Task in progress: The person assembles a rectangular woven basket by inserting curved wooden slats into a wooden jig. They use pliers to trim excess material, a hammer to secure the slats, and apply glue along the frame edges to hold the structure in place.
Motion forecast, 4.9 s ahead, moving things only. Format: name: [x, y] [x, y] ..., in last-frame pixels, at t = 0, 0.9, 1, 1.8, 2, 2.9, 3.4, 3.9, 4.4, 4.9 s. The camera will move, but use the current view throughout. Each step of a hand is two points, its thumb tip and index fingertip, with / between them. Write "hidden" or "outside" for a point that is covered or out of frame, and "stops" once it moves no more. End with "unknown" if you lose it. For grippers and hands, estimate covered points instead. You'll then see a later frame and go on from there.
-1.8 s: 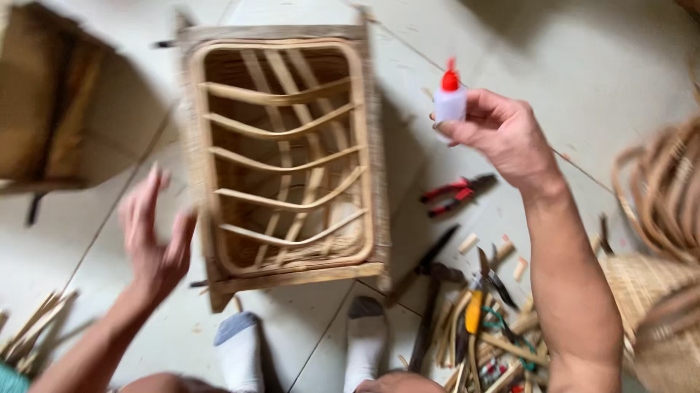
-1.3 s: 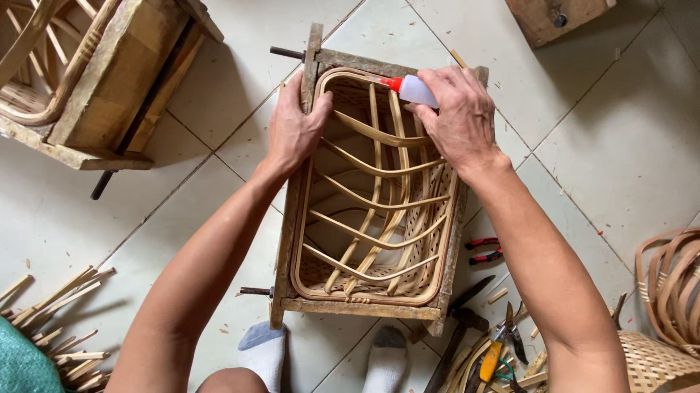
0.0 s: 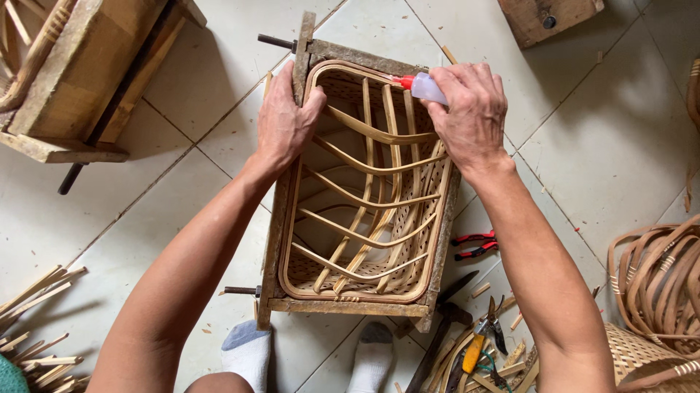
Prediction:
small glue bottle with red nozzle: [424, 87] [462, 97] [468, 100] [460, 167] [460, 166] [446, 245] [444, 263] [436, 294] [448, 340] [448, 315]
left hand: [316, 89]/[299, 59] [319, 88]/[304, 61] [318, 89]/[305, 63] [313, 86]/[297, 63] [312, 87]/[299, 64] [304, 84]/[297, 74] [313, 85]/[294, 74] [288, 301]/[271, 248] [295, 320]/[267, 265] [294, 307]/[263, 259]
right hand: [427, 101]/[433, 75] [466, 103]/[472, 88] [472, 107]/[479, 89] [464, 169]/[456, 178] [462, 163]/[455, 177] [449, 238]/[442, 246] [445, 262]/[438, 270] [437, 294]/[432, 303] [437, 351]/[449, 332] [452, 327]/[459, 302]

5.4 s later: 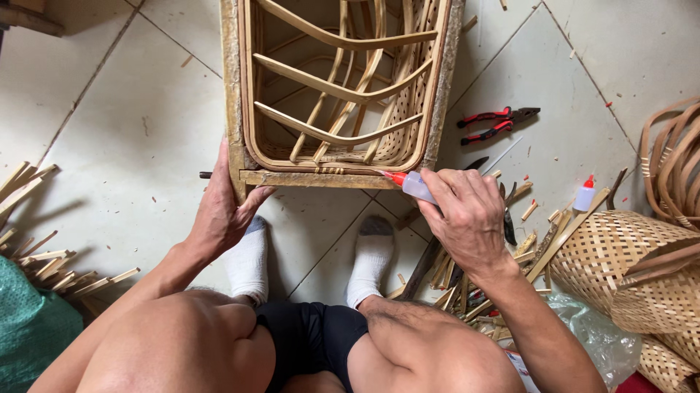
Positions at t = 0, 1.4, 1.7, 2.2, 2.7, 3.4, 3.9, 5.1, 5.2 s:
small glue bottle with red nozzle: [415, 184] [326, 185] [306, 187] [305, 144] [224, 103] outside outside outside outside
left hand: [272, 189]/[228, 132] [227, 166]/[221, 132] [224, 165]/[220, 133] [223, 164]/[219, 133] [220, 162]/[217, 132] [217, 160]/[215, 129] [222, 157]/[221, 127] [222, 153]/[217, 117] [223, 152]/[218, 117]
right hand: [422, 201]/[426, 170] [341, 201]/[330, 168] [321, 201]/[311, 173] [318, 154]/[306, 125] [233, 79]/[206, 73] outside outside outside outside

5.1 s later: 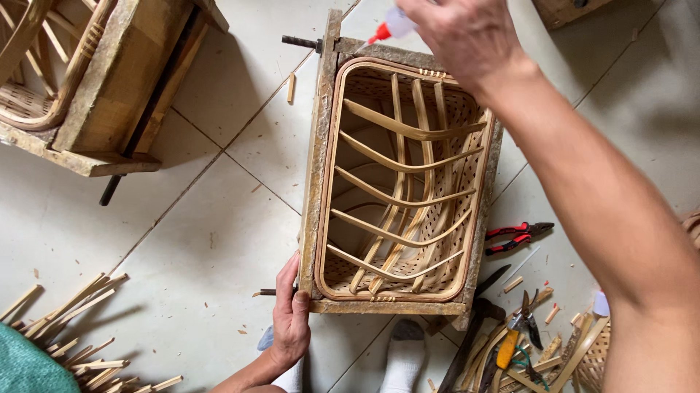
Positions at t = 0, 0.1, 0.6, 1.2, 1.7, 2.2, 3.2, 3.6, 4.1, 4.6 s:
small glue bottle with red nozzle: [398, 23] [428, 47] [415, 65] [450, 75] [498, 80] [521, 95] [504, 155] [493, 196] [489, 249] [485, 268]
right hand: [420, 9]/[412, 5] [434, 57]/[437, 34] [424, 77]/[428, 59] [461, 88]/[464, 66] [502, 89]/[511, 73] [529, 103]/[533, 88] [515, 150]/[494, 160] [502, 198]/[485, 205] [496, 244]/[482, 248] [488, 270]/[479, 278]

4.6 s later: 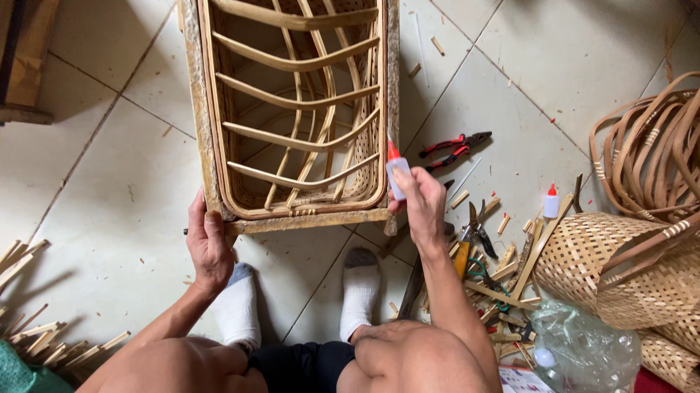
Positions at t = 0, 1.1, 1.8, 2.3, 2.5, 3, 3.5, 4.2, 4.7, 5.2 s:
small glue bottle with red nozzle: [398, 174] [407, 215] [408, 185] [375, 206] [371, 205] [347, 208] [328, 212] [277, 217] [253, 128] [200, 143]
left hand: [212, 213]/[208, 186] [254, 233]/[196, 184] [253, 226]/[201, 179] [241, 202]/[210, 164] [241, 203]/[211, 166] [238, 204]/[206, 170] [221, 202]/[204, 175] [203, 202]/[203, 176] [203, 203]/[205, 179] [196, 206]/[200, 181]
right hand: [399, 173]/[396, 186] [410, 227]/[415, 198] [422, 187]/[416, 168] [384, 218]/[379, 194] [384, 217]/[377, 191] [359, 220]/[351, 195] [341, 224]/[330, 198] [293, 228]/[279, 203] [262, 125]/[244, 104] [211, 127]/[187, 122]

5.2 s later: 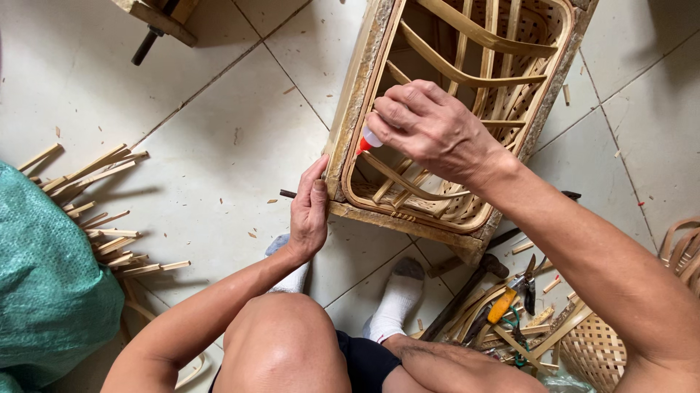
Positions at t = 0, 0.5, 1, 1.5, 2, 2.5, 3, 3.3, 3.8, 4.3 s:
small glue bottle with red nozzle: [372, 135] [393, 68] outside outside outside outside outside outside outside [605, 10]
left hand: [319, 182]/[327, 158] [321, 180]/[327, 156] [324, 180]/[329, 156] [329, 176]/[334, 150] [331, 175]/[333, 147] [331, 173]/[333, 146] [332, 173]/[334, 146] [332, 173]/[333, 145] [330, 171]/[330, 145] [325, 170]/[325, 146]
right hand: [388, 124]/[373, 112] [412, 52]/[399, 43] outside outside outside outside outside outside [562, 15]/outside [604, 24]/[623, 1]

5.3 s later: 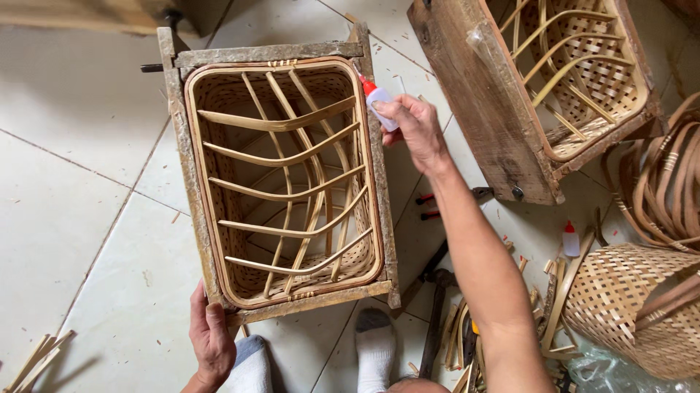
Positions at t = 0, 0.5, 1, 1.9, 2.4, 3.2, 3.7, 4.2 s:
small glue bottle with red nozzle: [381, 105] [385, 89] [382, 144] [385, 188] [391, 230] [397, 274] [393, 284] [437, 287]
left hand: [214, 305]/[208, 277] [212, 303]/[209, 273] [208, 303]/[203, 274] [210, 305]/[204, 276] [213, 298]/[206, 270] [213, 300]/[205, 271] [210, 297]/[203, 270] [269, 321]/[247, 285]
right hand: [381, 105]/[381, 116] [378, 101]/[391, 89] [383, 147]/[385, 158] [391, 186]/[386, 199] [394, 234]/[389, 237] [398, 277]/[395, 281] [394, 285]/[393, 292] [428, 302]/[435, 278]

